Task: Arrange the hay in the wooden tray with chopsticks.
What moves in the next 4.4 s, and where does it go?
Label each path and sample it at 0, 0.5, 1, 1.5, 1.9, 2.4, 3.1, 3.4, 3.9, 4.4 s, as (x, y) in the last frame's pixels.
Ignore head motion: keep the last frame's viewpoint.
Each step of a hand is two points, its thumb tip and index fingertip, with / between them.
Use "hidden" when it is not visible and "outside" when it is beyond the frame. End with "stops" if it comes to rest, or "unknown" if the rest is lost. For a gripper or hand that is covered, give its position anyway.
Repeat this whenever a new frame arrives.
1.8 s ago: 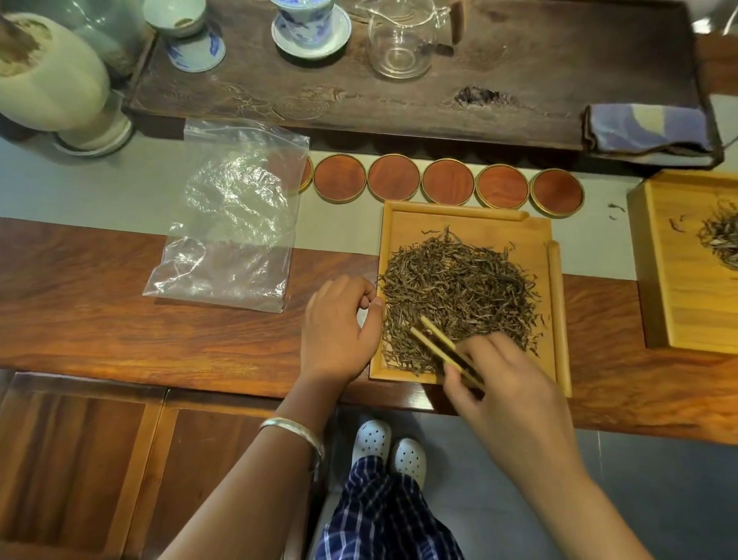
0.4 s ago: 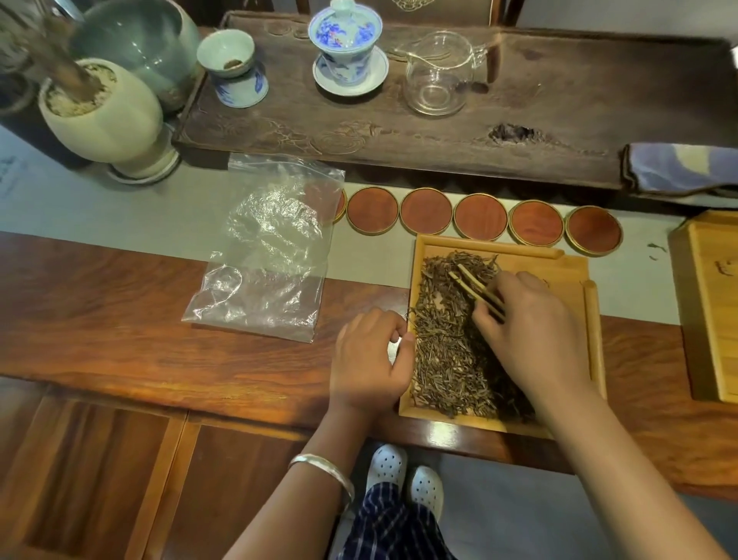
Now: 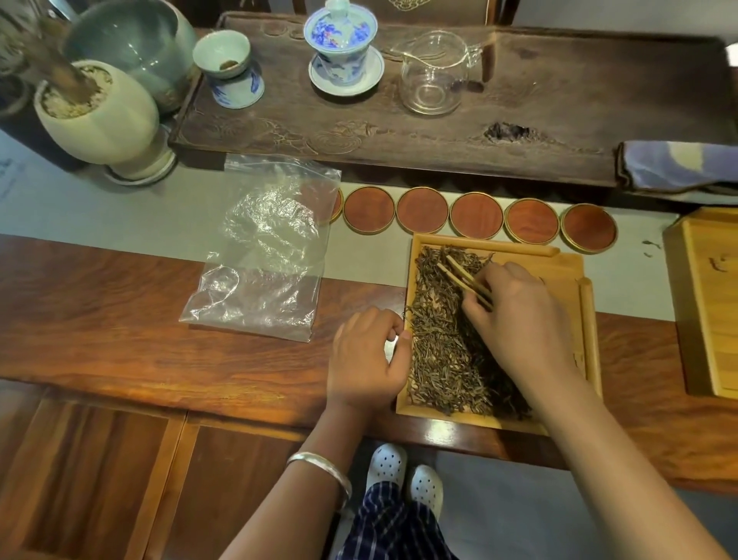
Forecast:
bamboo tongs (chopsticks): (474, 285) (464, 313) (487, 369) (568, 396) (559, 420) (578, 425) (518, 424) (526, 422) (539, 357) (559, 325)
right hand: (468, 288)/(480, 285) (462, 320)/(473, 316) (482, 379)/(487, 369) (562, 410)/(574, 396) (553, 438)/(565, 423) (572, 435)/(583, 424) (516, 436)/(524, 422) (521, 434)/(530, 423) (538, 361)/(546, 353) (555, 327)/(566, 325)

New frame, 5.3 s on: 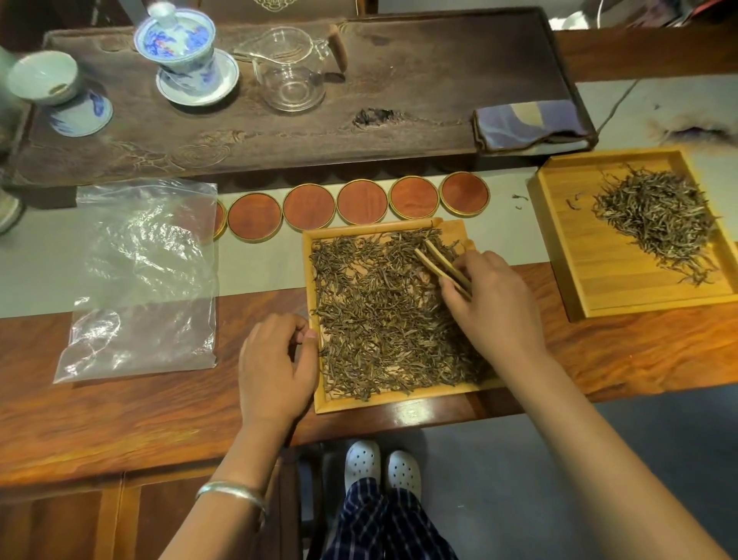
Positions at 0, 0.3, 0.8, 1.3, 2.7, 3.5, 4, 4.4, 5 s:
bamboo tongs (chopsticks): (449, 270) (423, 268) (430, 272) (477, 291) (438, 311) (397, 338) (364, 337) (367, 335) (477, 331)
right hand: (445, 276)/(457, 266) (421, 271)/(432, 265) (427, 276)/(439, 275) (473, 297)/(488, 295) (433, 319)/(442, 310) (392, 343)/(401, 332) (360, 344)/(370, 331) (365, 345)/(373, 330) (475, 342)/(487, 333)

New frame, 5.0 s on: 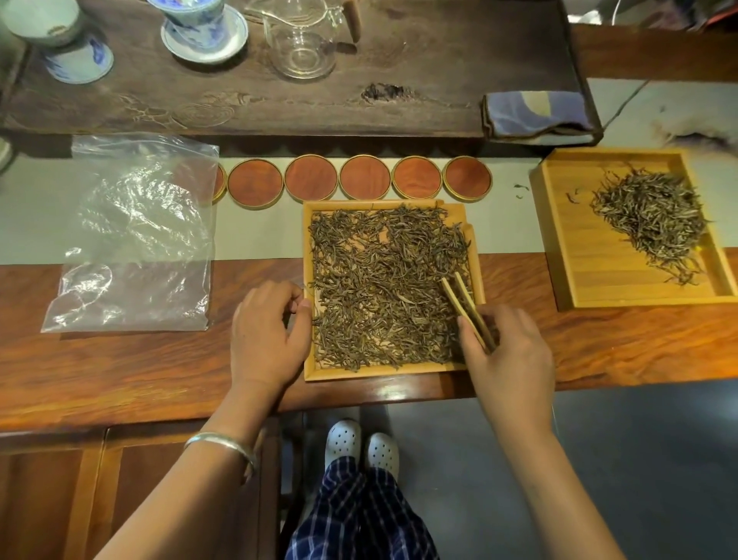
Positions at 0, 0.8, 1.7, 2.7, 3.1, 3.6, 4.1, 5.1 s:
bamboo tongs (chopsticks): (469, 312) (371, 317) (400, 293) (448, 292) (460, 301) (439, 317) (428, 333) (389, 105)
right hand: (466, 322)/(479, 315) (368, 326)/(379, 317) (394, 300)/(405, 294) (442, 299)/(454, 292) (460, 309)/(471, 302) (436, 329)/(447, 321) (426, 342)/(435, 335) (380, 112)/(377, 102)

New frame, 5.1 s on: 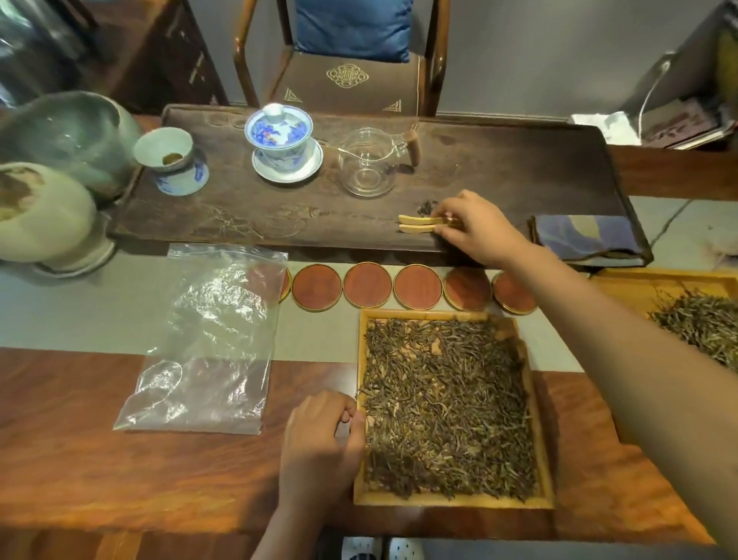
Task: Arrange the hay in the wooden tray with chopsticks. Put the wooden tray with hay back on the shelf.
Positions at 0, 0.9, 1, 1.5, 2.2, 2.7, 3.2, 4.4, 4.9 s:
square wooden tray of dried tea leaves: (450, 406) (450, 406) (450, 406) (447, 405) (574, 368) hidden hidden hidden hidden
left hand: (357, 412)/(351, 422) (358, 413)/(354, 419) (359, 415)/(354, 419) (362, 414)/(362, 394) (426, 360)/(437, 317) unknown
right hand: (435, 231)/(433, 221) (555, 356)/(546, 341) (570, 407)/(561, 391) (544, 417)/(531, 410) (732, 390)/(718, 383) unknown

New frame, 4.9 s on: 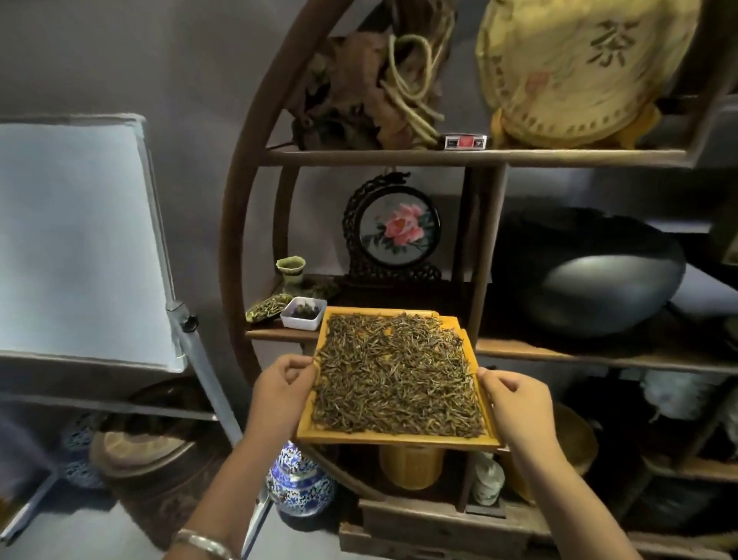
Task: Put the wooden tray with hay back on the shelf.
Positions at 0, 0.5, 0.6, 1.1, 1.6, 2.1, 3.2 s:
square wooden tray of dried tea leaves: (395, 376) (391, 333) (389, 332) (384, 332) (385, 333) (386, 327) (389, 309)
left hand: (314, 366)/(319, 364) (336, 331)/(337, 329) (336, 330)/(338, 327) (334, 329)/(338, 326) (335, 326)/(338, 325) (334, 317)/(340, 321) (343, 337)/(335, 335)
right hand: (480, 366)/(465, 384) (446, 329)/(437, 335) (445, 329)/(437, 334) (439, 331)/(428, 342) (439, 332)/(427, 341) (440, 322)/(434, 341) (422, 348)/(435, 341)

